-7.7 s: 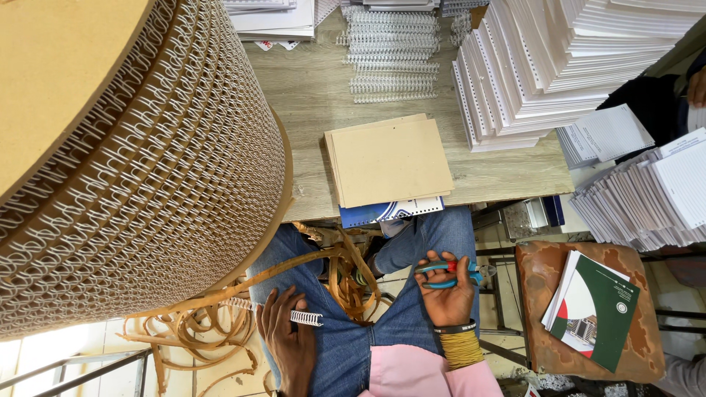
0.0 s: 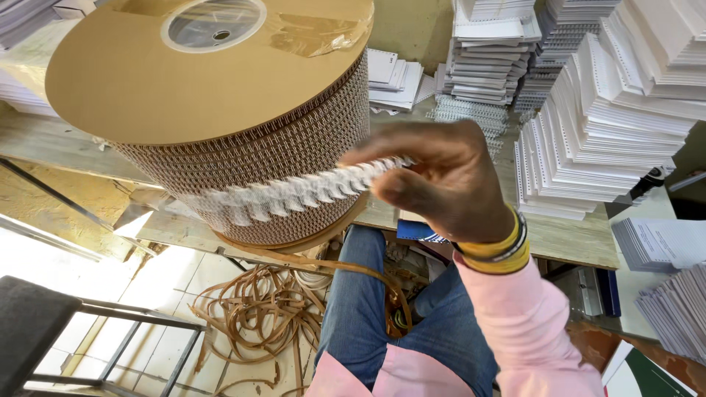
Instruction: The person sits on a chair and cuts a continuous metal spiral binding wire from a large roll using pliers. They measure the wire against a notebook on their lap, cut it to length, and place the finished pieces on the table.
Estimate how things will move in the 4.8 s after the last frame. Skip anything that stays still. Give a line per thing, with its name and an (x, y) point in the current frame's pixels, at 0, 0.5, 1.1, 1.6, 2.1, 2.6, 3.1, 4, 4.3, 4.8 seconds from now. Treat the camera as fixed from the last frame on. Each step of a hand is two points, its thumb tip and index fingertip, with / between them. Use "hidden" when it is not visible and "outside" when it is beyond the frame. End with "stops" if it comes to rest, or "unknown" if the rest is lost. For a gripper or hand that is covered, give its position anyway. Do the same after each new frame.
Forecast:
blue-handled cutting pliers: hidden (452, 196) (452, 196) (452, 196) (452, 196) (449, 200) (416, 282) (411, 284) (408, 286) (454, 274)
long white spiral binding wire: (303, 190) (434, 283) (403, 299) (389, 260) (390, 263) (384, 254) (387, 252) (391, 258) (382, 259) (369, 260)
right hand: (384, 190)/(353, 167) (589, 277)/(580, 250) (506, 287)/(507, 287) (480, 276)/(480, 276) (482, 274)/(479, 278) (451, 223)/(460, 215) (416, 302)/(413, 303) (398, 299)/(396, 302) (396, 302)/(396, 306) (443, 264)/(441, 268)

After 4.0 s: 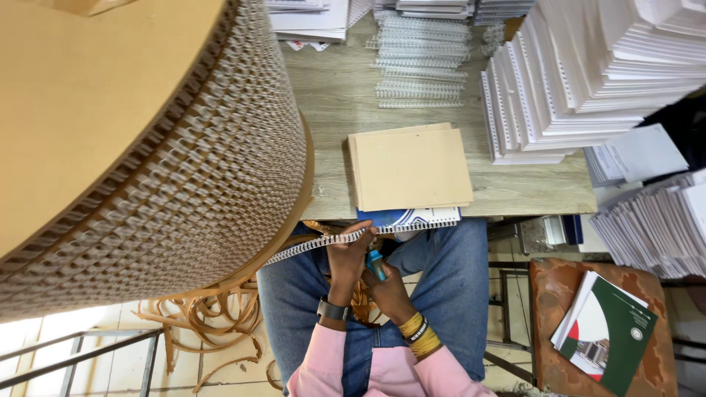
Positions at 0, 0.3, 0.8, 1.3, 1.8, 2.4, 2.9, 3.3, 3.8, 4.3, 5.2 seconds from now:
blue-handled cutting pliers: (375, 261) (372, 265) (421, 244) (446, 118) (426, 95) (434, 263) (460, 245) (465, 236) (460, 238) (458, 244) (377, 260)
long white spiral binding wire: (347, 237) (337, 240) (322, 249) (307, 259) (301, 266) (335, 276) (360, 253) (346, 243) (344, 238) (332, 233) (336, 233)
short white spiral wire piece: hidden hidden (411, 227) (422, 103) (415, 101) stops
left hand: (376, 238)/(371, 230) (375, 237)/(371, 230) (373, 238)/(372, 230) (353, 241)/(363, 239) (336, 254)/(355, 271) (387, 268)/(407, 248) (306, 264)/(325, 265) (339, 263)/(342, 256) (330, 254)/(331, 250) (350, 235)/(346, 264) (367, 231)/(374, 229)
right hand: (363, 276)/(362, 280) (362, 279)/(363, 285) (407, 230)/(404, 234) (441, 130)/(448, 123) (431, 114)/(433, 114) (409, 277)/(410, 271) (447, 240)/(445, 244) (453, 232)/(450, 234) (449, 231)/(445, 234) (445, 235)/(442, 240) (367, 275)/(371, 268)

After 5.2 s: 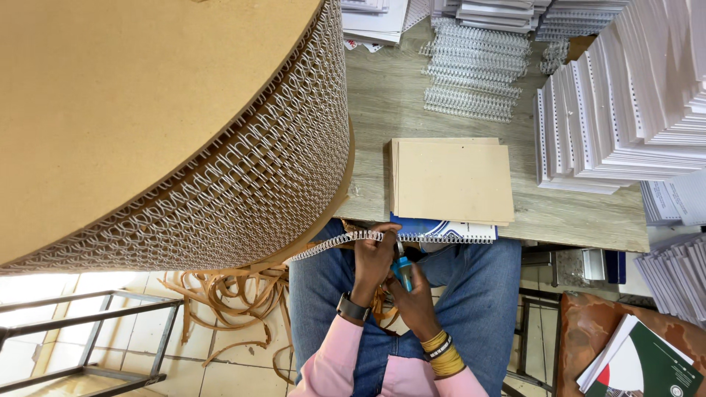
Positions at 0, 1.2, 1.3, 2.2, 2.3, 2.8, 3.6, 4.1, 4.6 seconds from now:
blue-handled cutting pliers: (403, 268) (456, 259) (459, 260) (460, 260) (458, 258) (503, 130) (458, 277) (493, 257) (463, 269)
long white spiral binding wire: (364, 235) (349, 253) (349, 252) (346, 250) (344, 250) (335, 249) (368, 269) (378, 242) (369, 238)
short white spiral wire piece: hidden (444, 241) (445, 241) (441, 242) (442, 242) (482, 115) (457, 123) stops
left hand: (396, 237)/(403, 236) (404, 251)/(404, 243) (404, 251)/(404, 243) (400, 250)/(401, 244) (398, 249)/(400, 243) (381, 261)/(375, 257) (417, 266)/(435, 263) (373, 257)/(375, 248) (390, 242)/(396, 237)
right hand: (390, 281)/(394, 275) (448, 245)/(442, 250) (452, 243)/(447, 249) (457, 246)/(451, 251) (447, 247)/(443, 250) (500, 142)/(501, 133) (428, 285)/(435, 286) (483, 248)/(479, 250) (451, 270)/(447, 270)

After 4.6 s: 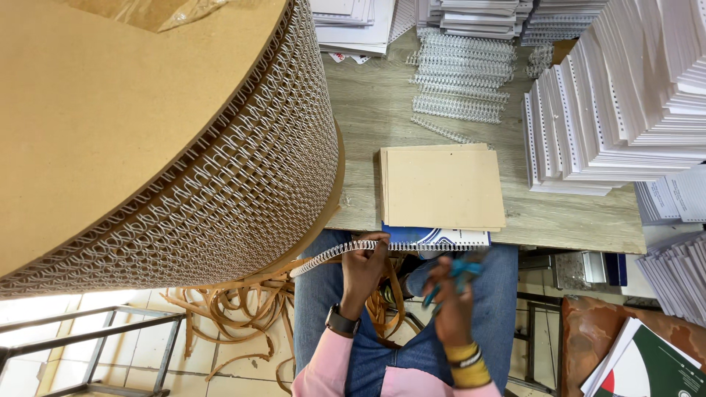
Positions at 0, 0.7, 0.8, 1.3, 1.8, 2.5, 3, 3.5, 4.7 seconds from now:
blue-handled cutting pliers: (458, 273) (399, 277) (398, 275) (423, 270) (475, 275) (453, 114) (447, 263) (450, 282) (496, 264)
long white spiral binding wire: (364, 245) (361, 245) (357, 247) (342, 254) (333, 256) (331, 255) (326, 270) (354, 274) (371, 248)
short white spiral wire piece: hidden hidden hidden (442, 244) (459, 258) (442, 106) (457, 109) stops
left hand: (385, 248)/(391, 244) (390, 248)/(396, 242) (401, 250)/(400, 244) (399, 254)/(400, 247) (387, 247)/(387, 242) (382, 242)/(381, 241) (341, 259)/(378, 268) (413, 273)/(432, 260) (365, 252)/(365, 256)
right hand: (446, 275)/(442, 275) (390, 291)/(395, 289) (386, 288)/(389, 299) (404, 272)/(406, 276) (449, 256)/(446, 255) (460, 136)/(464, 125) (420, 272)/(423, 272) (423, 290)/(424, 290) (478, 254)/(486, 260)

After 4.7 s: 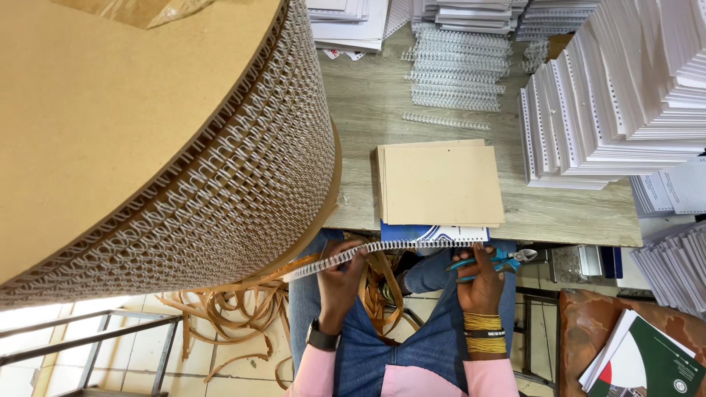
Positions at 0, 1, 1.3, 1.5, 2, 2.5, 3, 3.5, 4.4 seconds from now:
blue-handled cutting pliers: (495, 261) (400, 278) (398, 275) (397, 284) (440, 268) (481, 127) (493, 128) (462, 287) (487, 260)
long white spiral binding wire: (370, 248) (358, 244) (353, 247) (339, 252) (338, 262) (338, 257) (320, 261) (365, 273) (371, 247)
short white spiral wire piece: hidden hidden hidden (444, 245) (439, 250) (442, 114) (448, 122) stops
left hand: (364, 253)/(364, 257) (384, 247)/(395, 248) (401, 250)/(400, 247) (400, 251)/(400, 247) (399, 254)/(397, 244) (388, 243)/(391, 241) (350, 247)/(373, 264) (411, 276)/(422, 275) (379, 252)/(385, 258)
right hand: (478, 252)/(485, 258) (394, 295)/(397, 287) (385, 287)/(393, 299) (383, 292)/(390, 302) (428, 257)/(425, 263) (481, 152)/(479, 131) (481, 158)/(491, 147) (445, 282)/(445, 281) (476, 250)/(470, 257)

